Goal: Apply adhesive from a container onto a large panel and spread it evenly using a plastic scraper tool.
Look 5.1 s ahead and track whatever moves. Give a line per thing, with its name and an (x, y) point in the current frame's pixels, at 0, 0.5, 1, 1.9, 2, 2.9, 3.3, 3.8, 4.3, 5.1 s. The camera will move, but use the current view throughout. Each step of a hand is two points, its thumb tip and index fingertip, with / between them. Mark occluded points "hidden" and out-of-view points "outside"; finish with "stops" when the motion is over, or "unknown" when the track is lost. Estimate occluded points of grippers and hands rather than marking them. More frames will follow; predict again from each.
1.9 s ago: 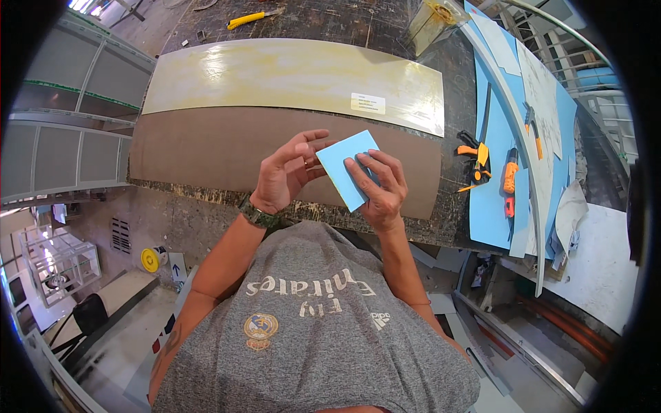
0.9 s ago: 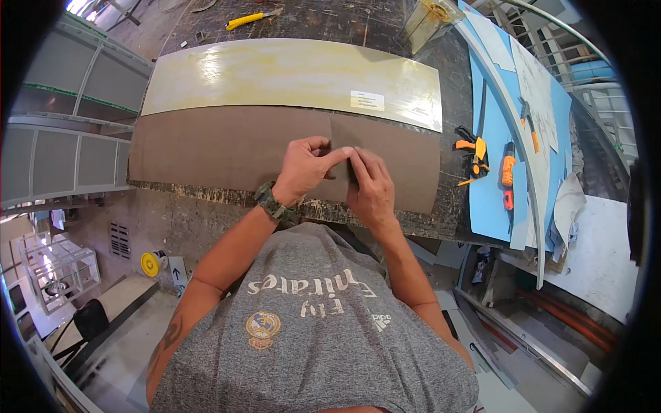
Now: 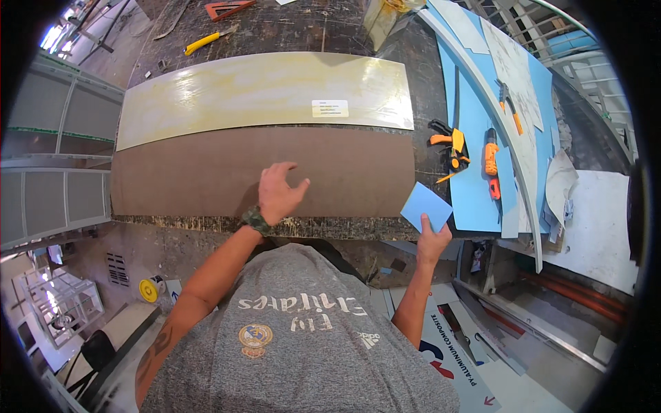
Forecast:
small blue square plastic scraper: (427, 209) (415, 194) (400, 172) (435, 238) (434, 248) (425, 219) (409, 231) (432, 223) (446, 211) (436, 205)
shiny rectangular metal adhesive can: (387, 20) (387, 20) (387, 20) (387, 20) (392, 8) (223, 81) (147, 188) (187, 174) (360, 140) (415, 143)
left hand: (304, 183)/(294, 167) (315, 198)/(302, 165) (316, 198)/(304, 166) (395, 40)/(360, 15) (399, 36)/(364, 13) (202, 105)/(173, 67) (130, 190)/(107, 171) (169, 165)/(167, 150) (334, 127)/(359, 120) (393, 131)/(415, 137)
right hand: (425, 218)/(431, 215) (419, 202)/(422, 201) (405, 179)/(409, 178) (435, 246)/(439, 245) (433, 255)/(435, 256) (428, 223)/(438, 215) (417, 234)/(427, 229) (438, 224)/(451, 217) (451, 210)/(465, 196) (450, 161)/(442, 151)

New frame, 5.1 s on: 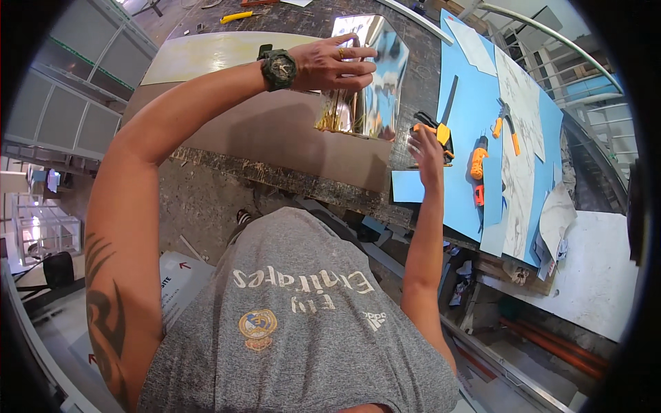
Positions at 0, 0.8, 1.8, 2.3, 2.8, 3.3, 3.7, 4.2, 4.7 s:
shiny rectangular metal adhesive can: (364, 78) (403, 98) (410, 83) (402, 99) (392, 137) (397, 127) (401, 109) (400, 99) (406, 84)
left hand: (349, 74)/(366, 76) (390, 100)/(374, 90) (397, 96)/(379, 85) (391, 112)/(372, 107) (382, 148)/(368, 141) (385, 141)/(370, 126) (392, 123)/(375, 107) (394, 113)/(379, 100) (396, 99)/(379, 86)
right hand: (420, 133)/(415, 127) (420, 108)/(414, 103) (442, 90)/(434, 88) (433, 100)/(424, 95) (417, 136)/(408, 131) (424, 130)/(416, 125) (425, 110)/(416, 108) (425, 99)/(417, 98) (433, 89)/(426, 87)

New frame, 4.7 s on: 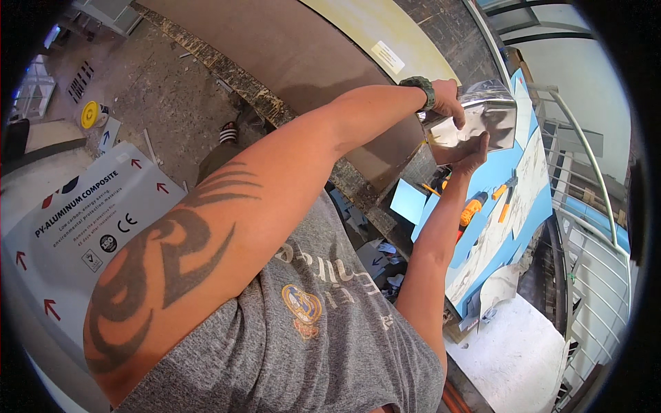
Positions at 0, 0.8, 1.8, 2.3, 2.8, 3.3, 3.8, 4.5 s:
shiny rectangular metal adhesive can: (471, 121) (470, 114) (474, 138) (443, 144) (418, 127) (433, 91) (453, 72) (442, 48)
left hand: (458, 130)/(447, 104) (458, 121)/(445, 105) (456, 146)/(445, 122) (414, 147)/(411, 121) (385, 124)/(386, 102) (400, 85)/(397, 67) (429, 65)/(420, 55) (419, 42)/(413, 31)
right hand: (485, 138)/(481, 132) (484, 130)/(479, 125) (492, 157)/(488, 149) (462, 171)/(457, 160) (443, 153)/(436, 147) (459, 120)/(450, 116) (476, 96)/(468, 93) (464, 66)/(459, 72)

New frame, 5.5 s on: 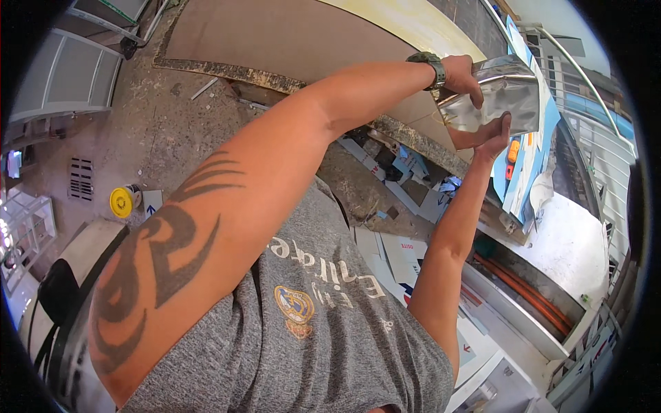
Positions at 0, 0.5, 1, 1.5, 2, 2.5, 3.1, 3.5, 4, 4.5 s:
shiny rectangular metal adhesive can: (490, 100) (482, 82) (479, 59) (473, 36) (454, 19) (443, 5) (451, 48) (446, 65) (424, 63) (381, 24)
left hand: (477, 107)/(464, 91) (467, 89)/(454, 72) (468, 62)/(456, 48) (465, 41)/(452, 31) (441, 20)/(425, 13) (433, 7)/outside (432, 49)/(414, 36) (423, 65)/(409, 52) (398, 62)/(379, 43) (356, 32)/(333, 16)
right hand: (508, 116)/(503, 115) (502, 99)/(495, 96) (495, 72)/(490, 72) (492, 44)/(489, 50) (471, 25)/(469, 33) (465, 14)/(460, 18) (479, 66)/(471, 66) (475, 92)/(471, 85) (455, 84)/(452, 78) (411, 50)/(405, 48)

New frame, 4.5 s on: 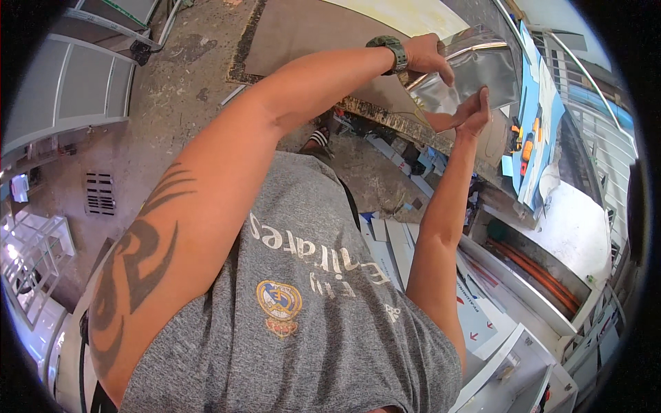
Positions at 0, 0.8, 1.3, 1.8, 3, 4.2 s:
shiny rectangular metal adhesive can: (465, 77) (477, 45) (466, 24) (450, 16) (458, 46) (433, 14)
left hand: (449, 85)/(431, 65) (468, 45)/(454, 32) (463, 25)/(448, 9) (446, 16)/(431, 4) (436, 46)/(419, 33) (417, 13)/(407, 0)
right hand: (481, 100)/(477, 97) (492, 53)/(489, 57) (483, 27)/(480, 31) (465, 18)/(460, 14) (487, 61)/(480, 56) (454, 23)/(449, 23)

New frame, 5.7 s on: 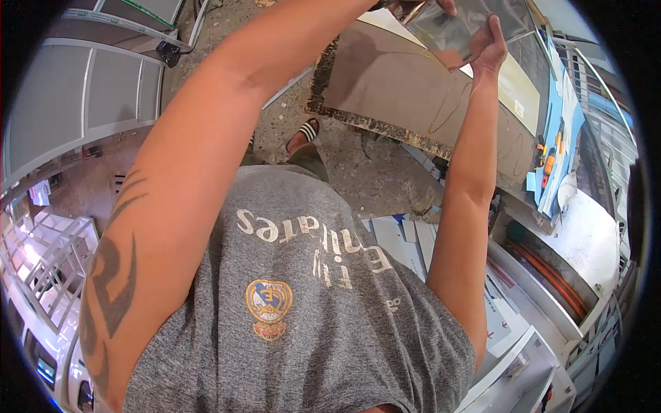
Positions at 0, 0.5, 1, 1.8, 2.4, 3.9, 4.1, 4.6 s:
shiny rectangular metal adhesive can: (465, 23) (479, 71) (469, 86) (410, 62) (373, 39) outside outside outside
left hand: (453, 9)/outside (463, 73)/(450, 63) (448, 93)/(432, 77) (386, 61)/(362, 52) (347, 46)/(329, 40) outside outside (423, 2)/(409, 2)
right hand: (495, 31)/(489, 26) (501, 81)/(500, 77) (493, 106)/(494, 99) (439, 72)/(438, 66) (405, 45)/(406, 38) outside outside outside

